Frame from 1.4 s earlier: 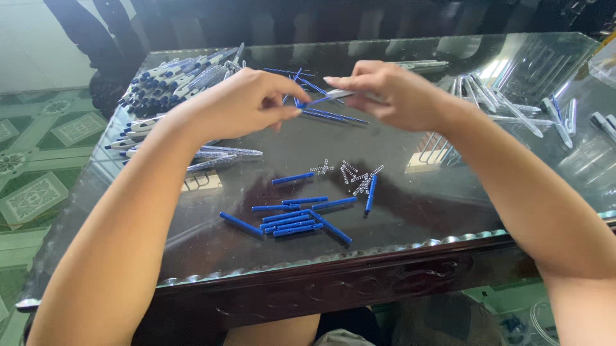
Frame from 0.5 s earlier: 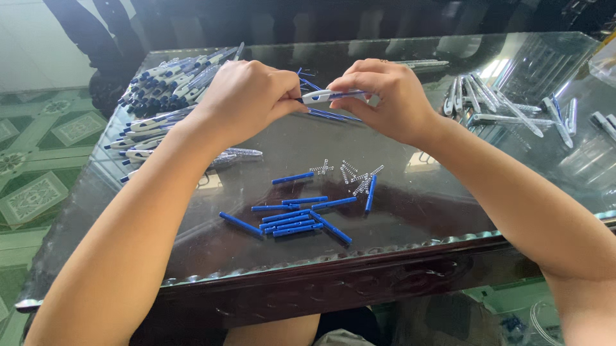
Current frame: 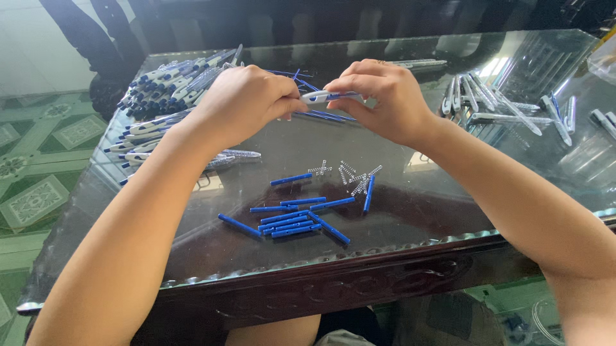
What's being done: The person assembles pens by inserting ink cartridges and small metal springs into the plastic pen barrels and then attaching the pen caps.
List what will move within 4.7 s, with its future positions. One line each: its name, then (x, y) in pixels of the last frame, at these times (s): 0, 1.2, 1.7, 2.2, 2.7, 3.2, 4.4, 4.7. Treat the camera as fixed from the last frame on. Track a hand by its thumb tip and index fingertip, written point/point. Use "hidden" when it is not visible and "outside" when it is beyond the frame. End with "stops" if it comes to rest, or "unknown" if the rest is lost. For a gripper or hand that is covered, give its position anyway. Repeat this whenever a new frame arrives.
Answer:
clear pen barrel with white grip: (337, 96) (190, 133) hidden hidden hidden hidden hidden hidden
clear pen barrel with white grip: hidden (408, 69) (389, 84) (351, 106) (348, 116) (341, 139) (338, 107) (341, 103)
small metal spring: hidden hidden hidden hidden (322, 169) (319, 156) (323, 121) (324, 119)
left hand: (301, 104)/(286, 114) (204, 121)/(177, 110) (308, 151)/(302, 154) (296, 130)/(301, 128) (316, 172)/(313, 165) (311, 155)/(314, 144) (320, 119)/(322, 114) (318, 118)/(318, 111)
right hand: (327, 103)/(326, 92) (413, 79)/(408, 65) (382, 85)/(389, 82) (336, 125)/(343, 115) (339, 131)/(344, 132) (339, 150)/(333, 152) (323, 133)/(326, 129) (324, 126)/(324, 120)

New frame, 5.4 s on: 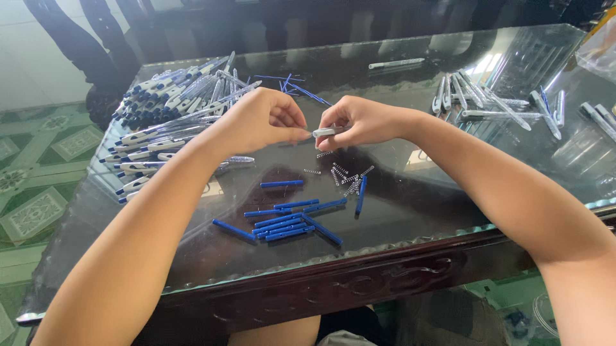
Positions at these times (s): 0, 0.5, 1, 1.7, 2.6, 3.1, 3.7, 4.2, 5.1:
clear pen barrel with white grip: (328, 132) (327, 129) (329, 94) (346, 113) (322, 123) (337, 141) (332, 129) (331, 127) (346, 101)
thin blue ink cartridge: hidden hidden (322, 132) (308, 120) (315, 137) (320, 149) (315, 134) hidden hidden
blue pen plunger cap: (282, 184) (282, 184) (282, 184) (282, 184) (282, 184) (281, 183) (299, 138) (301, 135) (303, 108)
left hand: (304, 141)/(305, 128) (302, 136)/(303, 124) (293, 141)/(284, 131) (272, 126)/(267, 126) (301, 127)/(299, 120) (283, 190)/(280, 183) (282, 151)/(286, 147) (283, 148)/(283, 144) (296, 112)/(272, 123)
right hand: (323, 148)/(319, 148) (323, 144)/(317, 147) (323, 93)/(321, 122) (336, 124)/(336, 132) (315, 128)/(294, 113) (331, 146)/(319, 150) (325, 130)/(306, 134) (325, 129)/(310, 131) (323, 115)/(312, 98)

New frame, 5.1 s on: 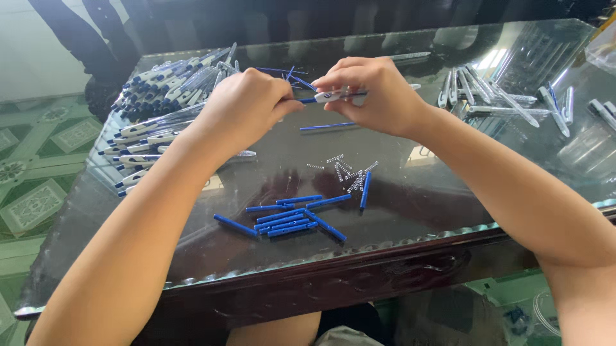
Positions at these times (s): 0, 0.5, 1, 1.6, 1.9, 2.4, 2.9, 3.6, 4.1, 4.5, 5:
clear pen barrel with white grip: (348, 94) (343, 95) (342, 100) (335, 103) (211, 103) (185, 123) hidden hidden hidden hidden hidden
clear pen barrel with white grip: (404, 56) (404, 56) (404, 56) (404, 56) (400, 58) (396, 60) (377, 62) (339, 115) (341, 117) (343, 114) (336, 111)
small metal spring: (316, 166) (316, 166) (316, 166) (316, 166) (316, 166) (316, 166) (316, 166) (317, 121) (316, 119) (318, 118) (325, 112)
left hand: (298, 106)/(273, 116) (299, 111)/(284, 120) (306, 104)/(293, 110) (308, 117)/(299, 115) (184, 105)/(162, 108) (171, 127)/(145, 115) (310, 159)/(307, 148) (309, 124)/(307, 125) (302, 121)/(302, 122) (303, 123)/(303, 124) (321, 116)/(321, 108)
right hand: (325, 108)/(315, 91) (317, 108)/(315, 96) (318, 104)/(312, 97) (311, 114)/(305, 96) (351, 84)/(344, 48) (406, 73)/(393, 46) (384, 62)/(377, 64) (336, 121)/(338, 128) (335, 123)/(333, 128) (338, 120)/(334, 124) (337, 119)/(325, 113)

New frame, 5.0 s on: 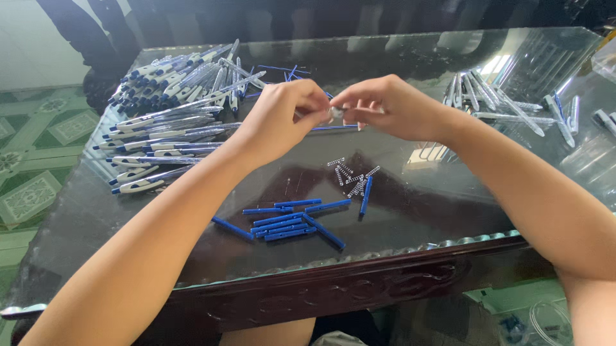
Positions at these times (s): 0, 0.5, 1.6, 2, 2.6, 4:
clear pen barrel with white grip: (342, 112) (362, 115) (370, 115) (365, 114) (366, 107) (348, 119)
thin blue ink cartridge: (334, 128) (341, 136) (330, 120) (332, 114) (331, 110) hidden
left hand: (326, 117)/(326, 109) (312, 138)/(306, 134) (291, 113)/(291, 122) (277, 116)/(294, 107) (264, 114)/(289, 110) (323, 120)/(314, 107)
right hand: (342, 120)/(329, 114) (361, 121)/(346, 115) (370, 120)/(352, 122) (365, 117)/(341, 116) (369, 104)/(339, 108) (348, 116)/(324, 120)

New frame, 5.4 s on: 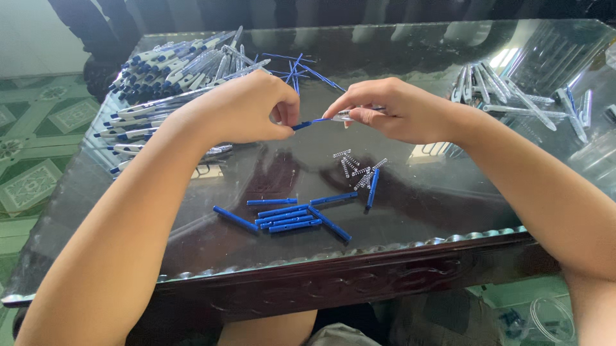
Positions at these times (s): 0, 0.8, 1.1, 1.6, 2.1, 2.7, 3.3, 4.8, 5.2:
clear pen barrel with white grip: (352, 115) (353, 107) (357, 100) (348, 110) (257, 90) hidden hidden hidden hidden
blue pen plunger cap: (304, 125) (320, 112) (317, 111) (313, 116) hidden hidden hidden hidden hidden
clear pen barrel with white grip: hidden hidden hidden hidden hidden hidden (356, 112) (332, 114) (333, 113)
small metal spring: hidden hidden hidden hidden hidden hidden (342, 153) (301, 113) (302, 114)
left hand: (284, 133)/(289, 130) (312, 117)/(312, 114) (319, 124)/(298, 124) (312, 120)/(301, 121) (232, 91)/(189, 100) (238, 92)/(222, 92) (335, 158)/(334, 153) (284, 114)/(289, 114) (293, 112)/(296, 114)
right hand: (351, 112)/(327, 119) (343, 118)/(327, 102) (344, 113)/(341, 101) (338, 118)/(333, 105) (402, 58)/(394, 61) (463, 82)/(458, 86) (401, 106)/(377, 104) (343, 117)/(342, 127) (343, 114)/(341, 126)

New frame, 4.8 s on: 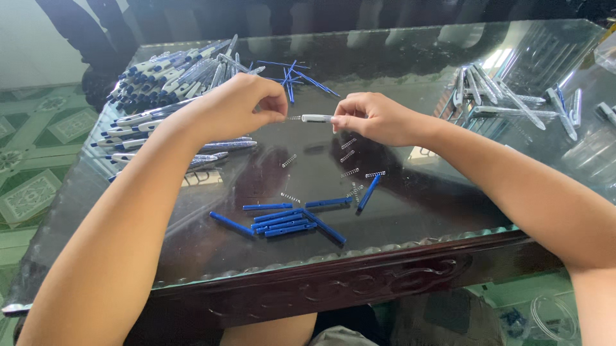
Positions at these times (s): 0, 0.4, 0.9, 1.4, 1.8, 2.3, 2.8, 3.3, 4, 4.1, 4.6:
clear pen barrel with white grip: (325, 118) (325, 117) (386, 36) (382, 33) (374, 28) (363, 43) (371, 59) (364, 62) (358, 65) (358, 65) (348, 91)
bunch of thin blue ink cartridges: (291, 78) (291, 78) (291, 78) (311, 83) (325, 80) (343, 88) (333, 92) stops
left hand: (277, 120)/(282, 120) (286, 117)/(289, 119) (262, 92)/(279, 81) (273, 98)/(275, 94) (290, 84)/(294, 85) (331, 94)/(327, 81) (237, 79)/(234, 79) (245, 79)/(241, 73) (249, 74)/(244, 69) (248, 74)/(243, 78) (254, 115)/(247, 110)
right hand: (336, 121)/(335, 131) (336, 118)/(334, 130) (398, 23)/(394, 70) (406, 20)/(388, 79) (391, 17)/(386, 72) (375, 36)/(378, 81) (366, 82)/(372, 89) (363, 86)/(368, 92) (355, 86)/(367, 97) (355, 86)/(368, 97) (355, 91)/(355, 112)

